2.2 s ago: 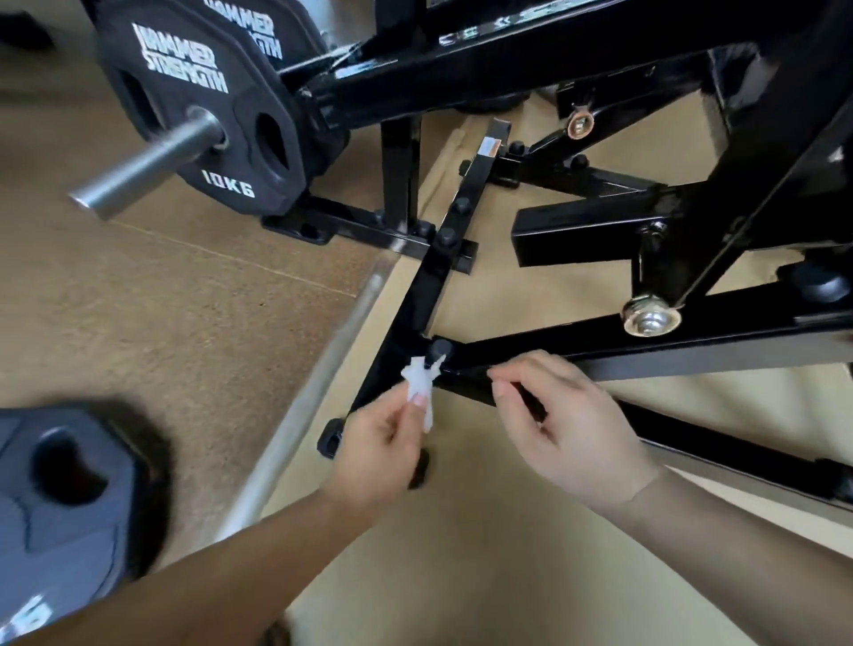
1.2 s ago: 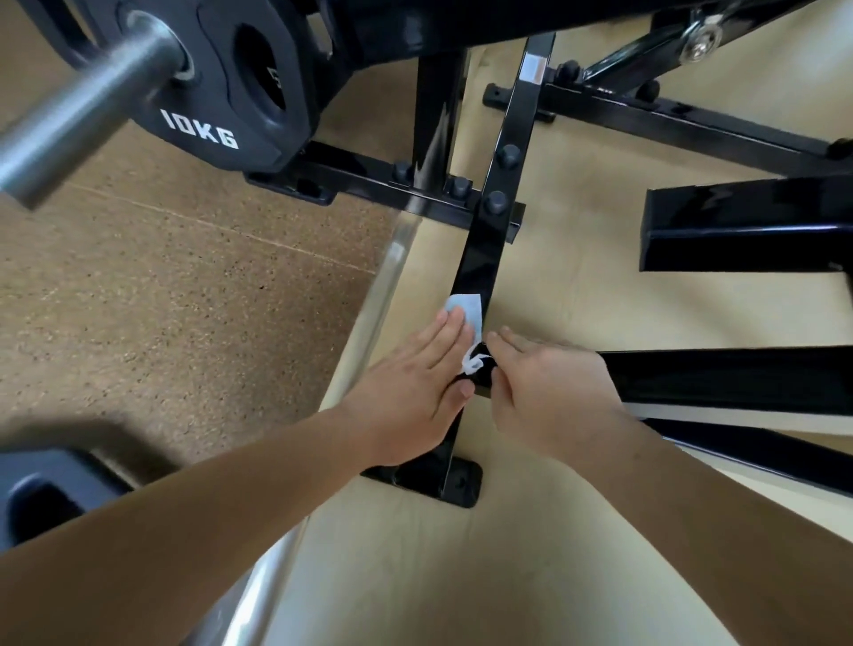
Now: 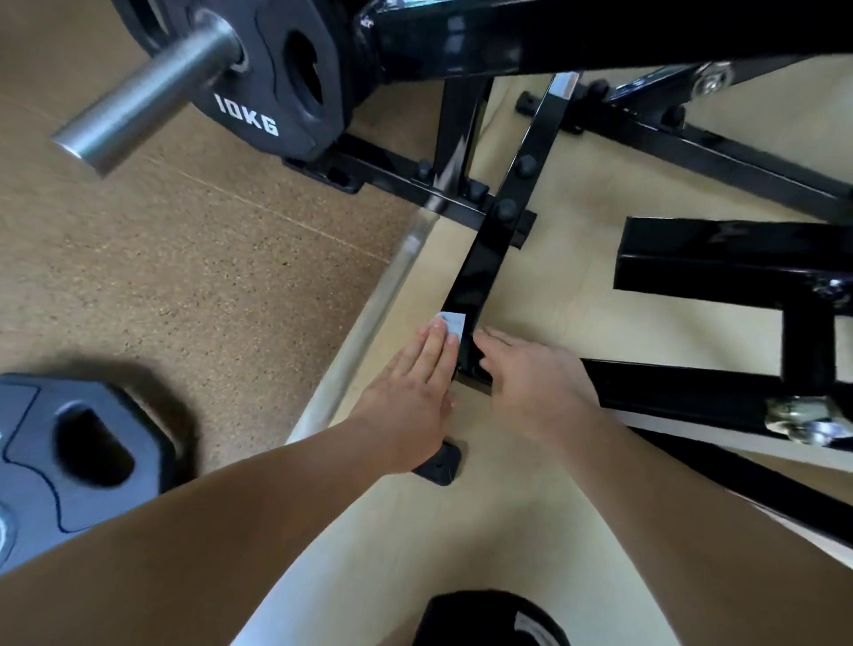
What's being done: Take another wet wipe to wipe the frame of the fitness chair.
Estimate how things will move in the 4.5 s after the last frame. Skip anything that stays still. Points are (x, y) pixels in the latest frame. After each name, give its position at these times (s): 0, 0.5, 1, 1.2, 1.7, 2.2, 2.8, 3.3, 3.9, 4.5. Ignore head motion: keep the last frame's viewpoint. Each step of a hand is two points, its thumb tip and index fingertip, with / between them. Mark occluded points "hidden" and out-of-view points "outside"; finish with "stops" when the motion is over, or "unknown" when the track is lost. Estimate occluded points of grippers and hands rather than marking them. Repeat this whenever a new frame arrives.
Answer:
white wet wipe: (452, 326) (482, 268) (505, 226) (481, 258) (442, 343) (433, 356) (428, 358) (430, 374) (453, 321) (483, 253)
left hand: (447, 383)/(445, 327) (475, 311)/(480, 267) (499, 268)/(502, 227) (478, 312)/(480, 261) (431, 407)/(437, 349) (426, 424)/(428, 364) (424, 430)/(423, 364) (439, 357)/(443, 335) (459, 306)/(455, 266) (474, 267)/(475, 255)
right hand: (489, 355)/(476, 330) (493, 337)/(509, 336) (484, 338)/(519, 341) (487, 336)/(521, 348) (489, 335)/(521, 347) (471, 359)/(481, 318) (474, 369)/(487, 323) (465, 318)/(477, 285) stops

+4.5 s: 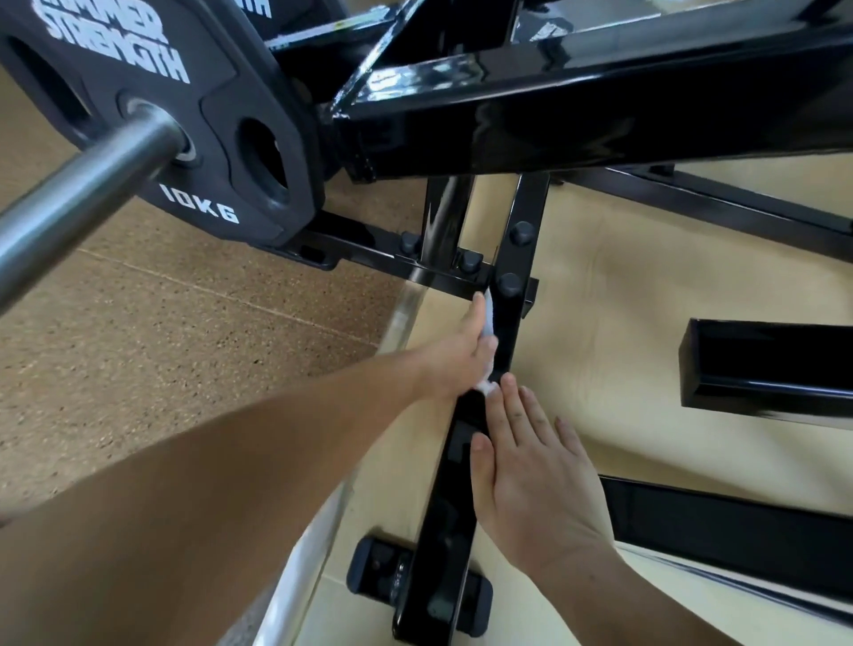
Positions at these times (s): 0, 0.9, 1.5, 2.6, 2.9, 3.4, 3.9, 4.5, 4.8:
white wet wipe: (488, 336) (429, 589) (375, 553) (462, 607) (525, 594) (497, 565) (466, 578) (481, 540) (484, 548)
left hand: (481, 355)/(478, 336) (420, 560)/(425, 497) (387, 582)/(399, 524) (457, 591)/(493, 599) (521, 588)/(553, 557) (434, 556)/(426, 495) (378, 629)/(386, 540) (376, 616)/(391, 524) (358, 598)/(384, 507)
right hand: (482, 433)/(493, 384) (445, 536)/(463, 468) (437, 560)/(459, 481) (474, 578)/(464, 523) (548, 575)/(501, 573) (507, 625)/(497, 605) (468, 631)/(472, 562) (452, 611)/(461, 544) (457, 624)/(459, 556)

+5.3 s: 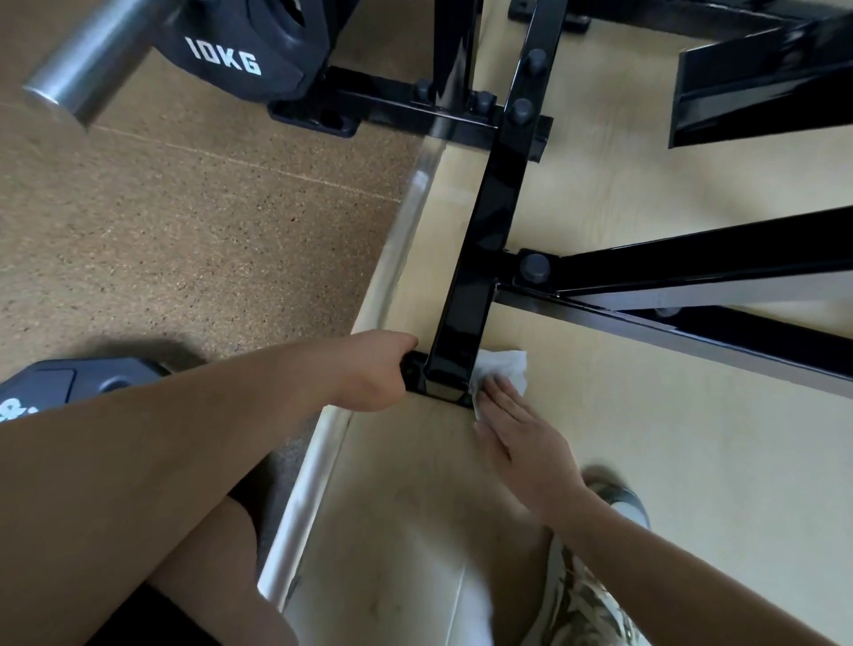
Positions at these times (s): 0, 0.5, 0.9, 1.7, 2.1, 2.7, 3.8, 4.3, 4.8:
white wet wipe: (500, 373) (462, 426) (480, 395) (442, 390) (431, 375) (431, 386) (431, 367) (381, 313) (252, 175)
left hand: (387, 376)/(409, 357) (414, 417)/(408, 432) (437, 378)/(453, 394) (417, 381)/(410, 371) (428, 361)/(417, 376) (429, 354)/(440, 368) (420, 351)/(455, 354) (417, 358)/(442, 359) (219, 147)/(231, 143)
right hand: (481, 424)/(477, 387) (461, 418)/(449, 412) (449, 421)/(419, 401) (468, 334)/(460, 301) (470, 309)/(462, 302) (474, 313)/(464, 304) (475, 308)/(460, 302) (454, 279)/(456, 307) (319, 156)/(382, 202)

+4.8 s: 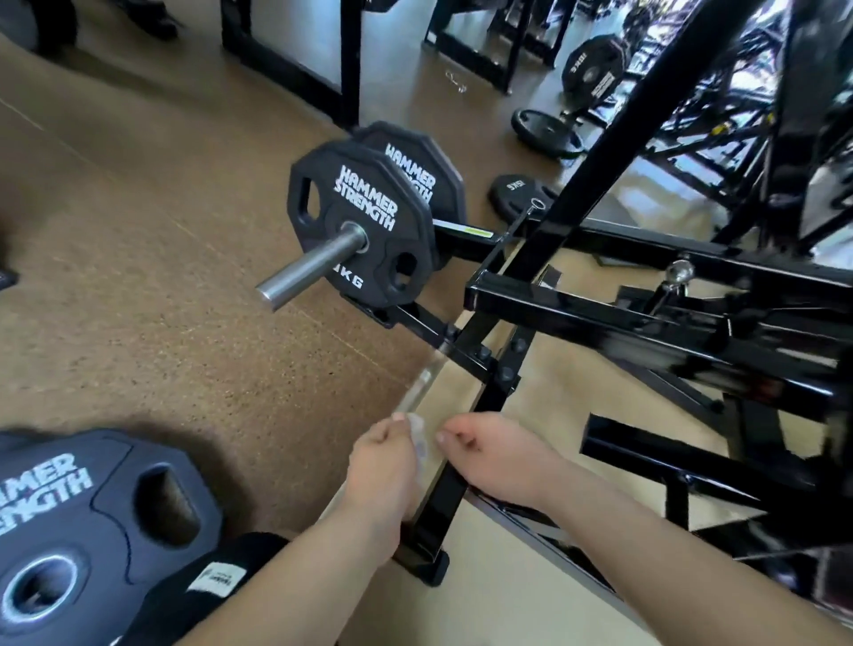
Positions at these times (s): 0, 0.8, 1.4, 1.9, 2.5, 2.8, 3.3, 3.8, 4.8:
white wet wipe: (416, 440) (515, 291) (575, 323) (633, 311) (537, 286) (693, 144) hidden hidden hidden
left hand: (401, 417)/(416, 428) (530, 312)/(525, 287) (579, 319)/(579, 289) (621, 359)/(653, 327) (532, 245)/(555, 272) (660, 104)/(631, 183) unknown
right hand: (438, 433)/(458, 462) (613, 343)/(616, 312) (711, 356)/(717, 326) (707, 331)/(696, 313) (585, 297)/(571, 261) (808, 107)/(772, 146) outside unknown

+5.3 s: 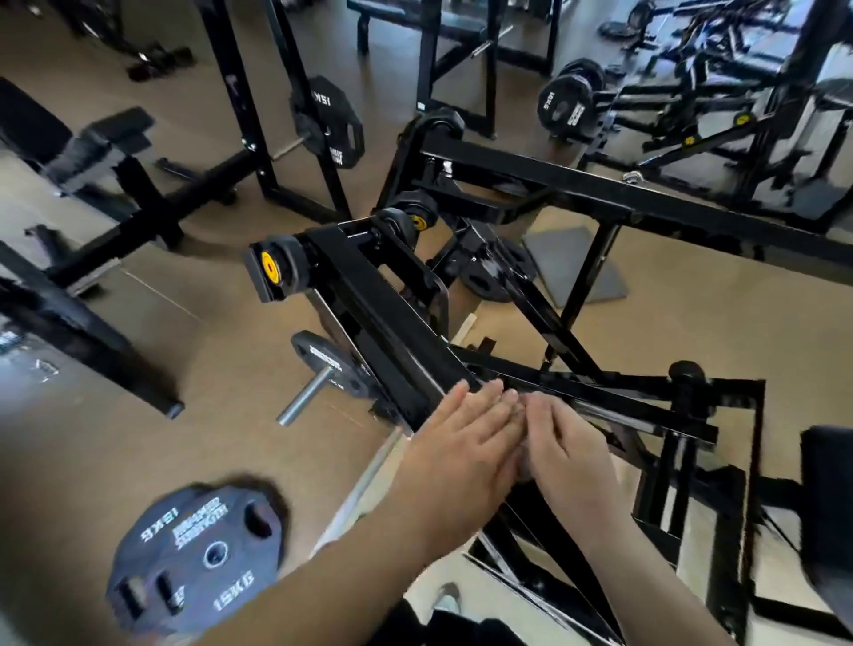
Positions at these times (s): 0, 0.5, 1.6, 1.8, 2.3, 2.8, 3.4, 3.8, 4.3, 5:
white wet wipe: (522, 459) (475, 383) (366, 291) (403, 313) (397, 325) (304, 342) (366, 359) (389, 398) (365, 363) (367, 359)
left hand: (517, 446)/(522, 406) (478, 397)/(441, 348) (373, 288)/(327, 276) (414, 327)/(368, 291) (411, 332)/(367, 305) (293, 345)/(297, 327) (379, 350)/(341, 349) (403, 395)/(363, 394) (383, 348)/(339, 354) (364, 355)/(338, 356)
right hand: (537, 395)/(511, 419) (499, 346)/(477, 340) (432, 308)/(410, 297) (432, 307)/(409, 300) (426, 309)/(411, 303) (318, 282)/(320, 244) (338, 278)/(327, 246) (338, 277)/(325, 245) (333, 276)/(324, 243) (323, 279)/(323, 244)

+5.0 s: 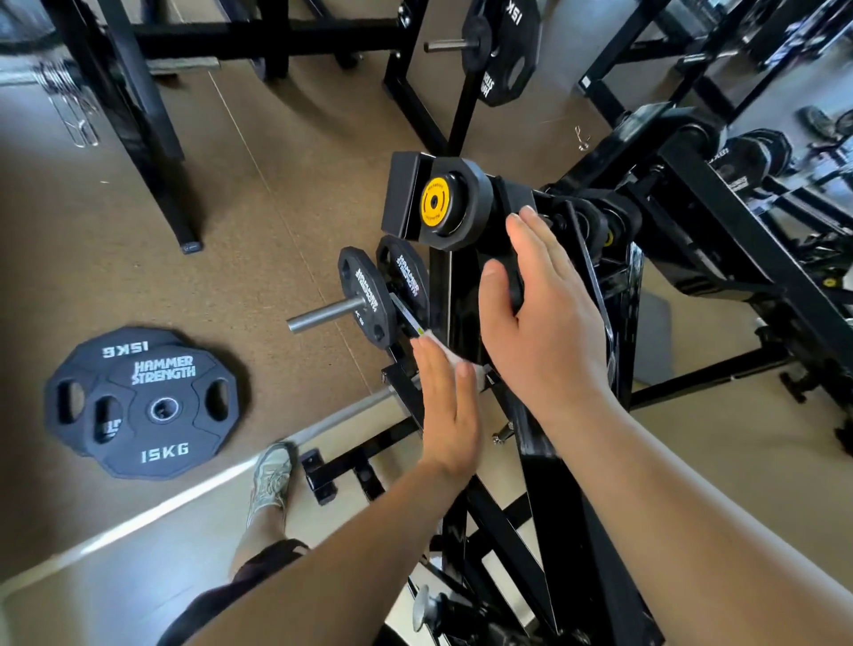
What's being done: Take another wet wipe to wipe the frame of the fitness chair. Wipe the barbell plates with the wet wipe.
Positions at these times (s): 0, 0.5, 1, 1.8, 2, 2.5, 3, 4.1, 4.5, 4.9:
white wet wipe: (458, 362) (442, 364) (442, 283) (358, 390) (315, 363) (232, 289) (292, 225) (398, 259) (403, 335) (415, 317)
left hand: (465, 362)/(422, 334) (462, 369)/(422, 337) (471, 286)/(431, 261) (353, 378)/(360, 401) (314, 355)/(316, 385) (243, 274)/(246, 282) (295, 206)/(300, 208) (406, 235)/(391, 236) (419, 303)/(414, 309) (421, 296)/(422, 303)
right hand: (499, 260)/(518, 211) (509, 261)/(519, 213) (512, 262)/(520, 212) (434, 340)/(431, 335) (338, 358)/(343, 332) (242, 279)/(241, 287) (314, 233)/(312, 244) (404, 269)/(402, 274) (412, 348)/(400, 348) (415, 328)/(419, 320)

